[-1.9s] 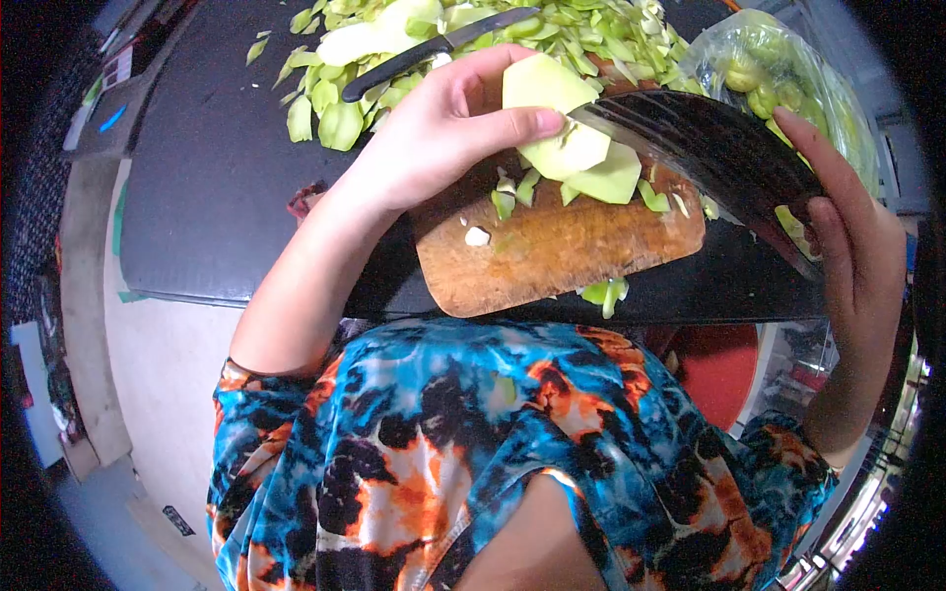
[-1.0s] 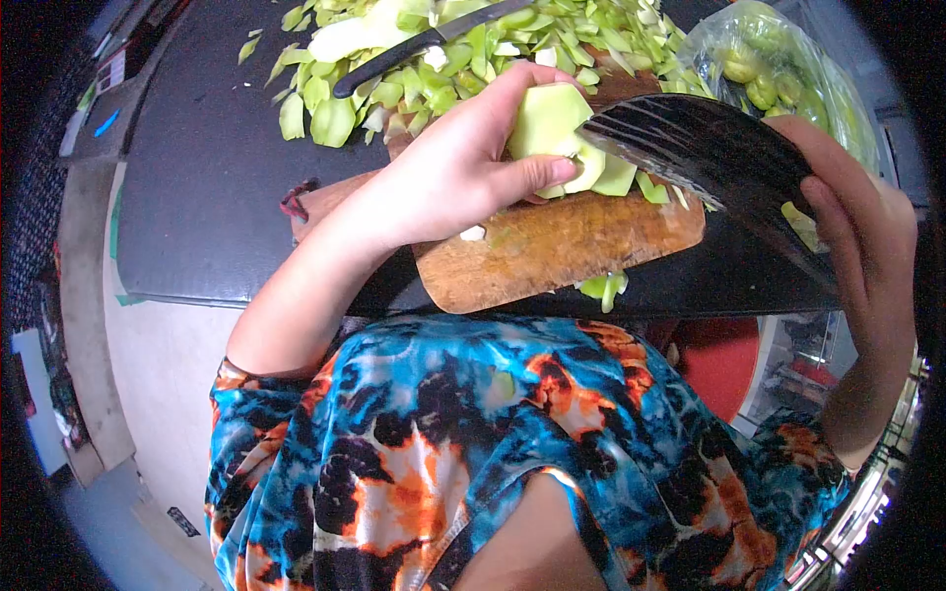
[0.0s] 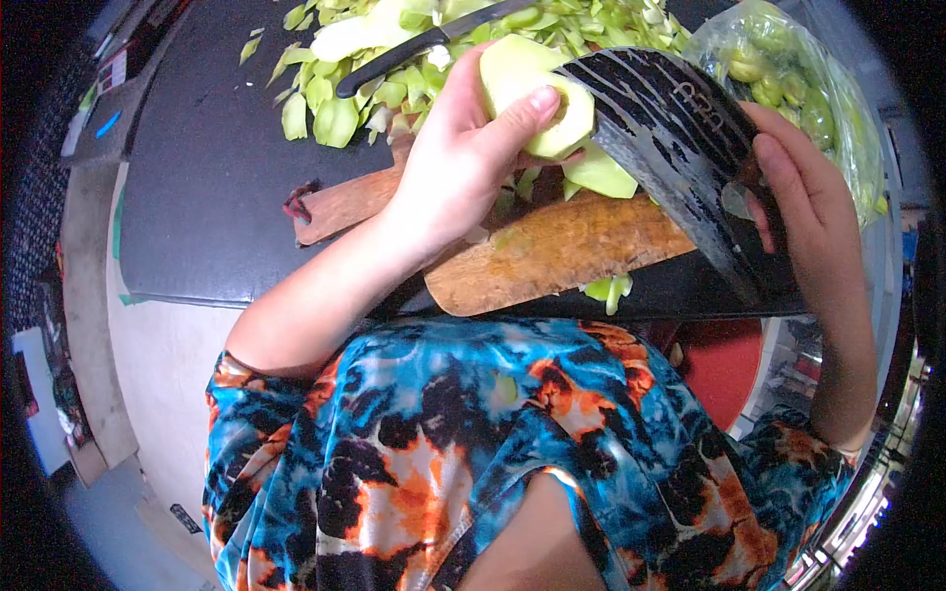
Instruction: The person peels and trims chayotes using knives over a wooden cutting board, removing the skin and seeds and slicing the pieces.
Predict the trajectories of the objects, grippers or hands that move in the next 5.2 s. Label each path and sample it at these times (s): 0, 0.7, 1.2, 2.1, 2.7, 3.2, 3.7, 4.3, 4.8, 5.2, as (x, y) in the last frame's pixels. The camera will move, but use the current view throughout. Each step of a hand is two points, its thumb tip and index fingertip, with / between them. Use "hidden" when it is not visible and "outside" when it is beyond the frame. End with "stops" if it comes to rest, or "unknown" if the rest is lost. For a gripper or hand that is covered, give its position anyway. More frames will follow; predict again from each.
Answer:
striped cleaver with wooden handle: (680, 148) (709, 125) (677, 138) (667, 185) (682, 128) (674, 88) (611, 134) (639, 136) (523, 188) (514, 179)
peeled chayote half: (535, 98) (548, 96) (520, 84) (537, 77) (501, 99) (484, 69) (480, 56) (433, 71) (462, 81) (471, 79)
round chayote core piece: hidden hidden hidden (566, 91) (508, 50) (548, 124) stops
left hand: (550, 95)/(541, 55) (574, 105)/(543, 42) (530, 73)/(522, 39) (558, 109)/(539, 22) (519, 92)/(502, 43) (444, 3)/(514, 25) (424, 12)/(485, 10) (382, 15)/(453, 14) (417, 20)/(483, 31) (434, 32)/(521, 45)
right hand: (758, 141)/(733, 109) (804, 85)/(770, 62) (756, 105)/(717, 95) (714, 136)/(706, 182) (725, 108)/(713, 118) (718, 119)/(725, 131) (664, 205)/(697, 169) (677, 218)/(710, 182) (568, 275)/(610, 192) (561, 256)/(603, 191)

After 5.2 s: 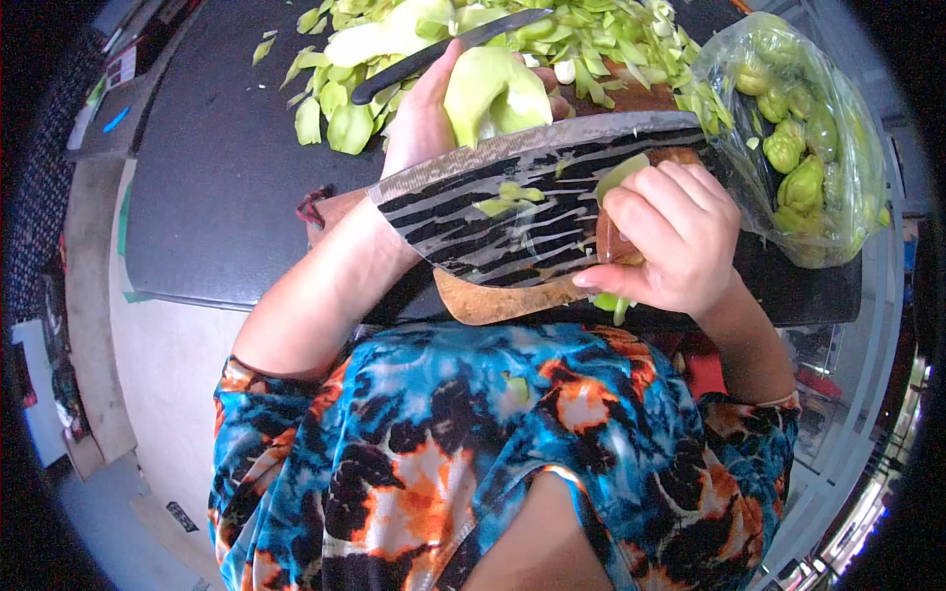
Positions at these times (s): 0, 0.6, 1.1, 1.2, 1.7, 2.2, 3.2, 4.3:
striped cleaver with wooden handle: (535, 199) (551, 192) (537, 150) (536, 135) (517, 154) (664, 51) (617, 97) (617, 97)
peeled chayote half: (495, 96) (495, 94) (505, 40) (505, 45) (502, 67) (499, 92) (697, 200) hidden
curved chayote slice: hidden hidden (500, 56) (506, 43) (512, 90) (568, 86) (636, 86) (636, 86)
left hand: (459, 46)/(546, 65) (450, 70)/(527, 72) (451, 89)/(511, 84) (452, 90)/(507, 96) (455, 83)/(532, 84) (436, 39)/(526, 61) (630, 194)/(636, 161) (593, 136)/(581, 109)
right hand: (578, 277)/(622, 215) (588, 275)/(635, 203) (562, 236)/(616, 183) (565, 223)/(616, 171) (543, 241)/(598, 191) (685, 79)/(691, 104) (711, 213)/(694, 185) (727, 209)/(737, 177)

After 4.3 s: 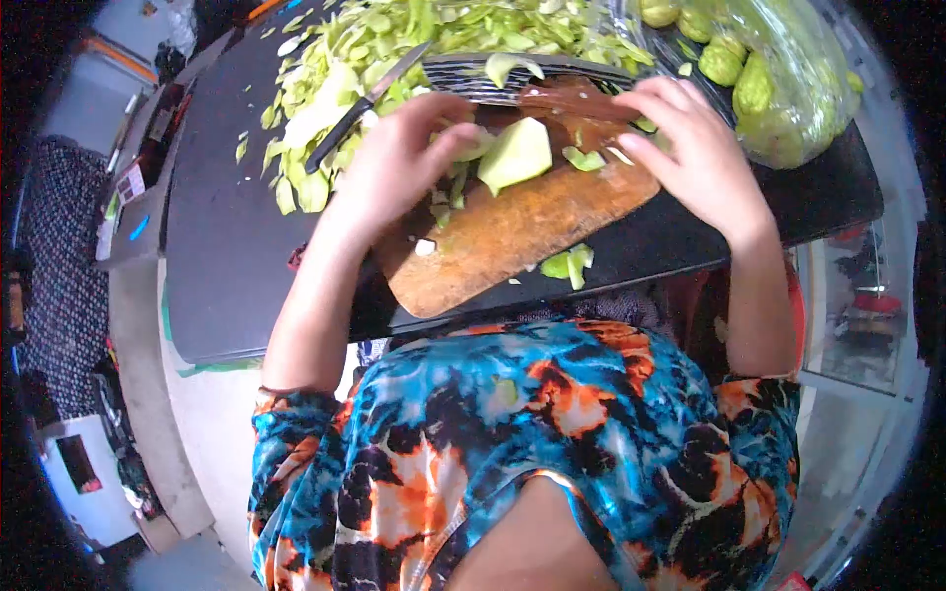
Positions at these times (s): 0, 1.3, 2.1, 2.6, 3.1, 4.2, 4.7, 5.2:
whole green chayote: hidden hidden hidden hidden hidden (724, 67) (719, 73) (652, 15)
left hand: (473, 131)/(466, 114) (669, 168)/(650, 94) (348, 153)/(349, 115) (368, 158)/(363, 122) (495, 243)/(496, 193) (370, 126)/(372, 99) (390, 509)/(423, 515) (472, 402)/(469, 409)
right hand: (634, 137)/(633, 103) (795, 428)/(788, 398) (803, 546)/(809, 518) unknown

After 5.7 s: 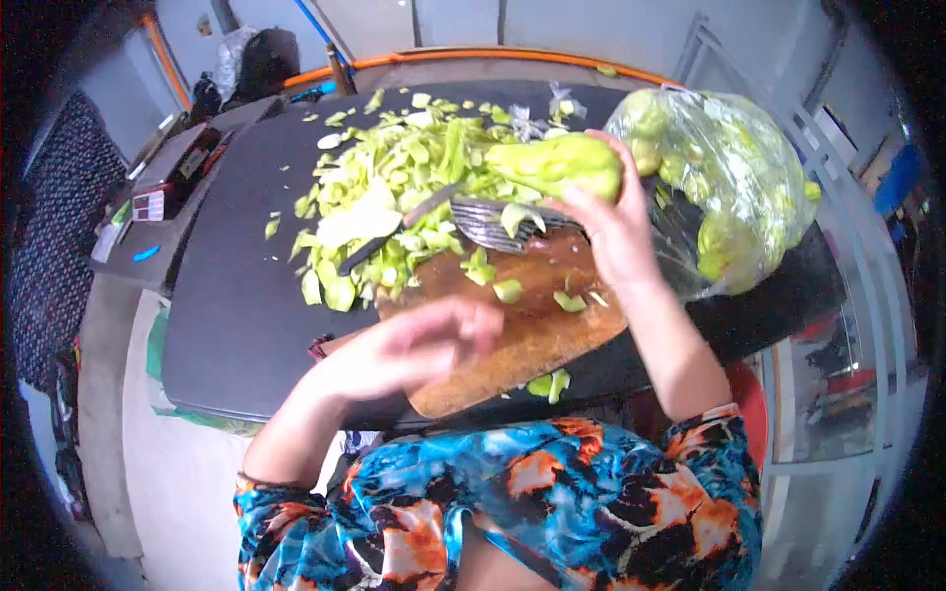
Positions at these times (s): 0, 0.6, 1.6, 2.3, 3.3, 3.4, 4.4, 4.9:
striped cleaver with wooden handle: (520, 226) (522, 233) (471, 251) (558, 167) (479, 187) (521, 192) (449, 298) (446, 307)
whole green chayote: (559, 167) (433, 205) (454, 196) (443, 229) (493, 297) (480, 279) (412, 232) (424, 235)
curved chayote slice: (520, 219) (520, 219) (488, 229) hidden hidden hidden hidden hidden
left hand: (447, 374)/(495, 330) (461, 251)/(415, 198) (457, 260)/(426, 201) (419, 223)/(413, 204) (504, 318)/(474, 251) (489, 293)/(462, 233) (364, 222)/(429, 206) (375, 214)/(436, 211)
right hand: (567, 188)/(589, 140) (535, 267)/(543, 234) (498, 305)/(544, 269) (570, 186)/(574, 212) (510, 229)/(518, 225) (544, 206)/(540, 210) (466, 345)/(495, 310) (472, 355)/(492, 311)

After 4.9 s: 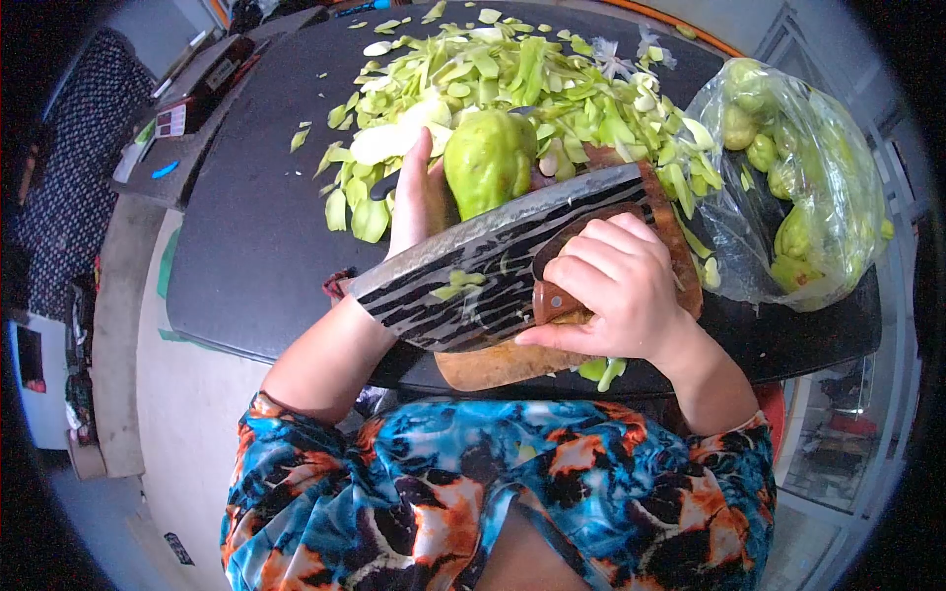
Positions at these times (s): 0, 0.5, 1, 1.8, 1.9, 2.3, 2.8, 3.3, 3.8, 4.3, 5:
striped cleaver with wooden handle: (503, 259) (534, 204) (520, 236) (507, 256) (571, 157) (520, 240) (514, 257) (634, 99) (541, 232) (519, 267) (633, 115)
whole green chayote: (489, 163) (478, 137) (491, 144) (491, 166) (474, 188) (478, 150) (499, 166) (482, 162) (492, 152) (494, 164) (504, 154)
left hand: (427, 127)/(508, 135) (413, 128)/(515, 146) (441, 120)/(528, 137) (425, 136)/(522, 131) (417, 138)/(509, 151) (409, 118)/(512, 125) (423, 130)/(507, 130) (433, 121)/(495, 135) (494, 163)/(502, 134) (440, 127)/(495, 128) (521, 176)/(506, 136)
right hand: (531, 333)/(569, 281) (561, 277)/(609, 237) (558, 308)/(602, 256) (514, 333)/(573, 280) (554, 230)/(604, 222) (546, 324)/(610, 282) (530, 342)/(596, 286) (654, 139)/(671, 170) (580, 322)/(640, 259) (569, 357)/(627, 285) (651, 150)/(666, 176)

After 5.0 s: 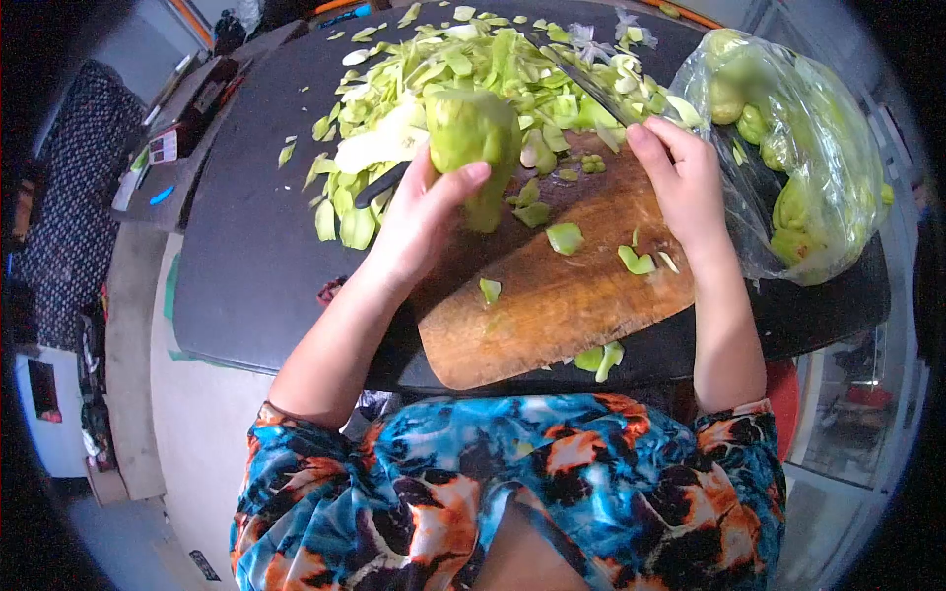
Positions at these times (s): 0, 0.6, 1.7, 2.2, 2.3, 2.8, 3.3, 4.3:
striped cleaver with wooden handle: (603, 96) (517, 184) (489, 231) (593, 91) (534, 144) (486, 259) (513, 199) (550, 139)
whole green chayote: (473, 151) (493, 114) (474, 143) (461, 168) (447, 168) (478, 160) (453, 132) (415, 154)
left hand: (488, 171)/(476, 133) (463, 175)/(475, 137) (401, 150)/(499, 145) (375, 135)/(471, 137) (376, 138)/(457, 131) (389, 155)/(473, 130) (373, 143)/(438, 134) (330, 137)/(450, 123)
right hand: (623, 130)/(645, 155) (552, 253)/(613, 216) (506, 306)/(568, 255) (607, 142)/(645, 166) (571, 230)/(631, 214) (535, 346)/(600, 278) (540, 284)/(612, 226) (601, 208)/(640, 203)

